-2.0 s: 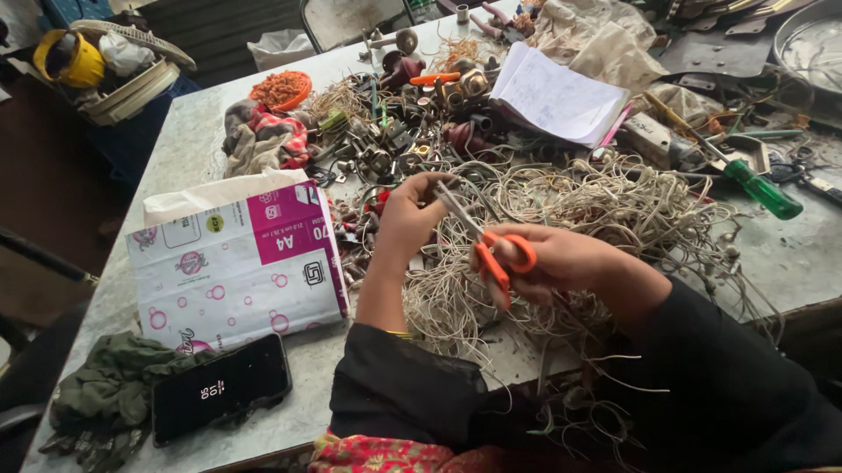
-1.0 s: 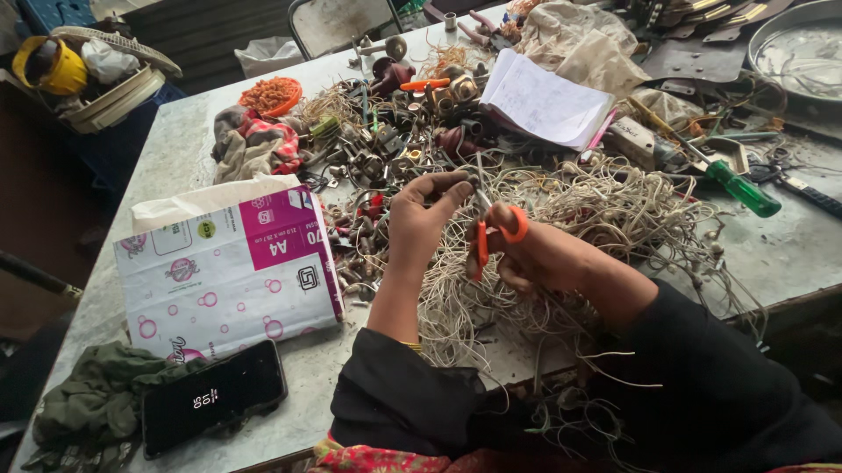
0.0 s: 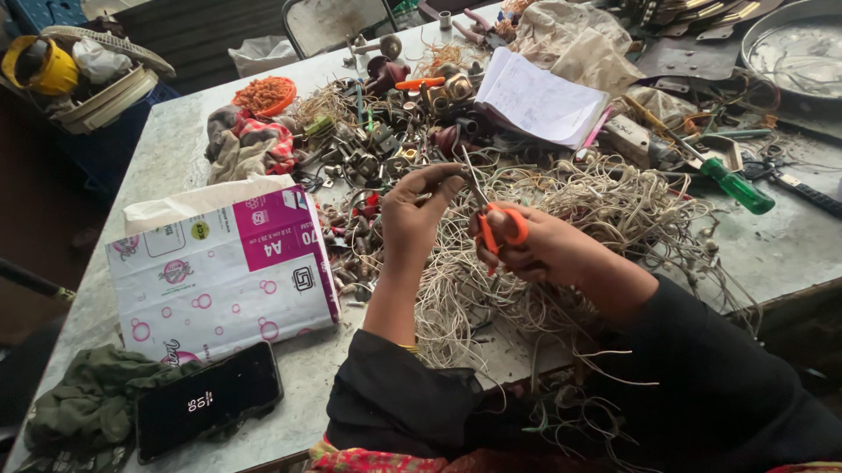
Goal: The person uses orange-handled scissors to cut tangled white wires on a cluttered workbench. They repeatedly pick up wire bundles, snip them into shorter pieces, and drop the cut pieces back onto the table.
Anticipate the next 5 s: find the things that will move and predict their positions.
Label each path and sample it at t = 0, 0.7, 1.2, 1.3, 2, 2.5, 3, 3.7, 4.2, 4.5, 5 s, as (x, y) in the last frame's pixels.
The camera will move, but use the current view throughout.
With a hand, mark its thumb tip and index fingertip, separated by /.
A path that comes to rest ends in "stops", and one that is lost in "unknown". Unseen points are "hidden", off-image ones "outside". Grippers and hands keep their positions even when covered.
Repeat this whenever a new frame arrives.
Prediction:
orange-handled scissors: (489, 212) (541, 161) (548, 158) (550, 157) (546, 279) (835, 176) (455, 267) (458, 262) (457, 258) (464, 249) (470, 243)
grey-green sheathed cable: (466, 175) (504, 207) (532, 230) (532, 233) (487, 195) (421, 160) (415, 184) (402, 171) (409, 175) (419, 184) (431, 197)
left hand: (459, 181)/(459, 165) (446, 195)/(434, 168) (533, 270)/(529, 251) (534, 263)/(533, 246) (490, 187)/(445, 135) (412, 166)/(353, 144) (429, 189)/(419, 184) (422, 185)/(419, 174) (430, 191)/(430, 176) (435, 201)/(442, 186) (449, 210)/(451, 194)
right hand: (496, 210)/(479, 232) (551, 161)/(521, 176) (539, 174)/(523, 167) (542, 173)/(524, 165) (547, 314)/(523, 288) outside/(752, 235) (448, 277)/(442, 259) (454, 264)/(440, 272) (466, 249)/(437, 272) (464, 250)/(441, 257) (459, 259)/(451, 245)

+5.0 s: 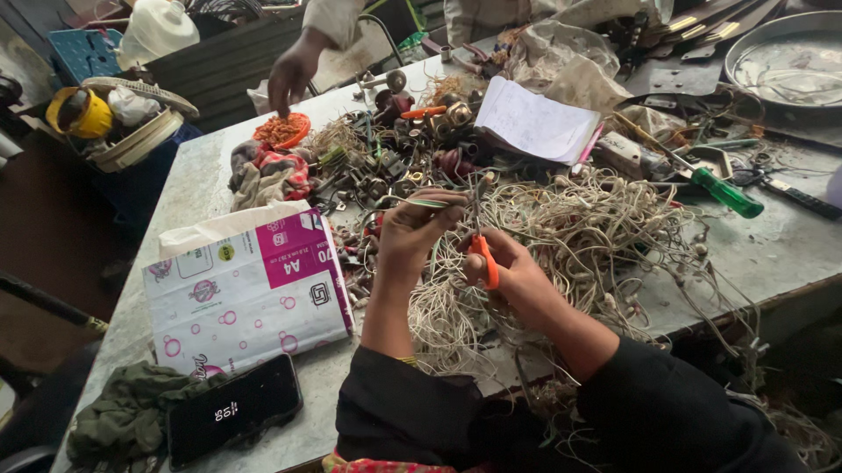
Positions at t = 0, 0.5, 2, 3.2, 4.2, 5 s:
orange-handled scissors: (479, 244) (478, 250) (487, 253) (481, 244) (459, 233) (470, 249)
grey-green sheathed cable: (441, 202) (434, 197) (446, 206) (434, 200) (407, 191) (400, 199)
left hand: (458, 214)/(459, 199) (453, 211)/(454, 197) (463, 220)/(468, 209) (451, 211)/(453, 199) (421, 195)/(423, 187) (419, 190)/(415, 187)
right hand: (469, 258)/(461, 248) (465, 261)/(461, 259) (475, 260)/(464, 261) (471, 253)/(451, 248) (443, 250)/(449, 241) (462, 267)/(455, 272)

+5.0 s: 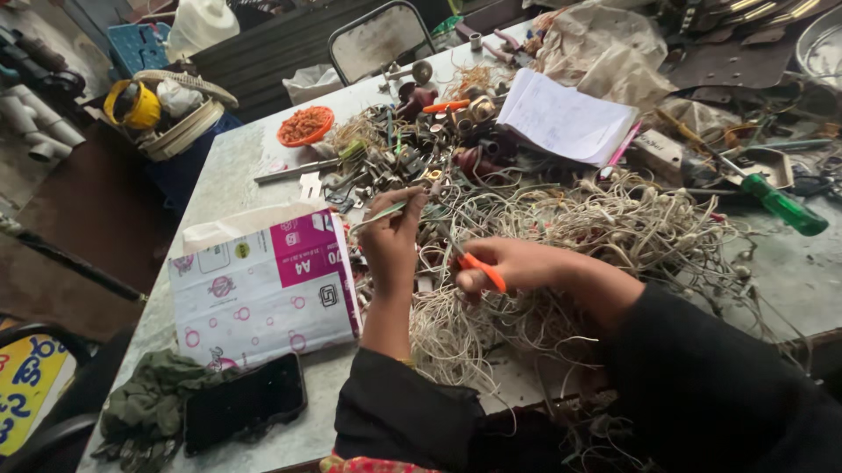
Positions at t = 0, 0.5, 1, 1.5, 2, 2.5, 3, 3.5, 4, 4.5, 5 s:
orange-handled scissors: (471, 261) (473, 275) (471, 255) (479, 238) (480, 240) (478, 233) (474, 248) (475, 249) (476, 246) (498, 227) (559, 156)
grey-green sheathed cable: (401, 205) (404, 202) (405, 194) (429, 202) (448, 216) (442, 205) (436, 212) (450, 214) (458, 217) (477, 203) (507, 232)
left hand: (421, 197)/(417, 192) (407, 196)/(410, 197) (425, 197)/(426, 191) (456, 216)/(447, 190) (456, 214)/(453, 201) (445, 203)/(442, 192) (439, 198)/(431, 185) (443, 201)/(437, 189) (446, 209)/(444, 197) (467, 206)/(463, 194) (503, 231)/(488, 205)
right hand: (458, 282)/(457, 283) (480, 297)/(468, 307) (468, 253)/(469, 289) (460, 244)/(467, 257) (460, 250)/(461, 250) (456, 251)/(470, 251) (448, 276)/(470, 231) (449, 274)/(470, 227) (455, 269)/(473, 228) (475, 241)/(491, 234) (602, 149)/(517, 181)

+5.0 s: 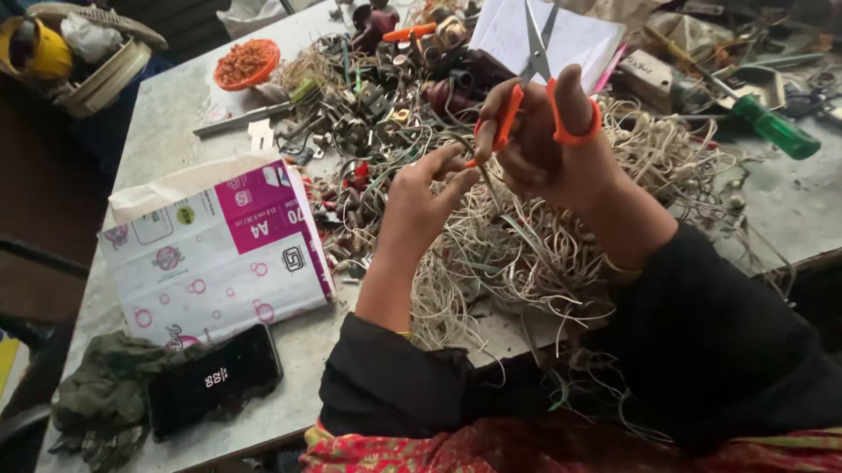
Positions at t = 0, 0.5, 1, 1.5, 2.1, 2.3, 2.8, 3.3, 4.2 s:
orange-handled scissors: (539, 81) (499, 122) (475, 174) (469, 189) (471, 181) (478, 173) (486, 180) (481, 173) (493, 204)
grey-green sheathed cable: (484, 175) (461, 155) (410, 155) (409, 159) (439, 135) (441, 126) (454, 136) (452, 152) (445, 145)
left hand: (479, 174)/(461, 147) (448, 146)/(442, 149) (383, 129)/(383, 130) (402, 136)/(397, 128) (384, 131)/(382, 110) (417, 148)/(408, 125) (433, 155)/(433, 138) (432, 155)/(430, 143) (443, 152)/(434, 147)
right hand: (587, 68)/(493, 114) (472, 173)/(463, 128) (458, 216)/(465, 143) (460, 235)/(470, 164) (456, 230)/(469, 174) (460, 219)/(483, 171) (470, 227)/(478, 164) (465, 206)/(488, 185) (499, 183)/(481, 239)

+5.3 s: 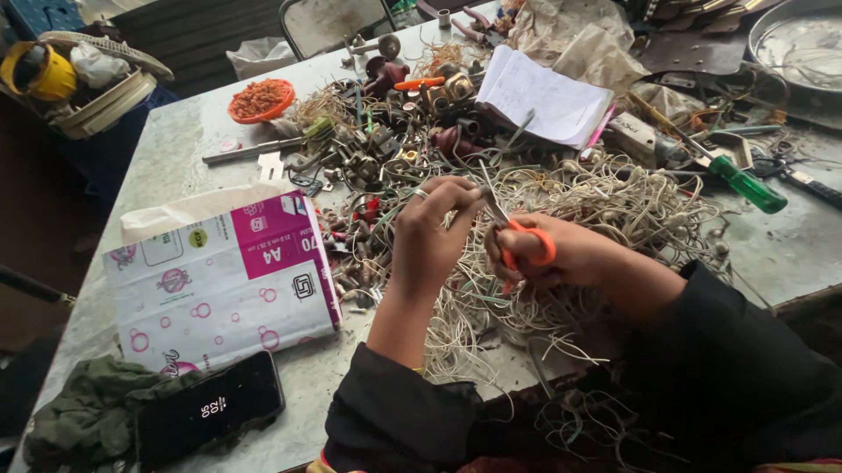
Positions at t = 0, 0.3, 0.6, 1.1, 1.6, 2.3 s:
orange-handled scissors: (512, 230) (520, 215) (553, 184) (561, 180) (504, 186) (498, 201)
grey-green sheathed cable: (480, 193) (457, 176) (505, 227) (543, 245) (418, 176) (472, 191)
left hand: (480, 200)/(471, 201) (453, 189)/(441, 181) (496, 237)/(476, 241) (543, 244)/(530, 250) (410, 166)/(424, 175) (463, 205)/(466, 193)
right hand: (504, 236)/(506, 261) (512, 247)/(505, 243) (552, 201)/(529, 207) (580, 163)/(534, 194) (490, 197)/(480, 184) (478, 214)/(487, 208)

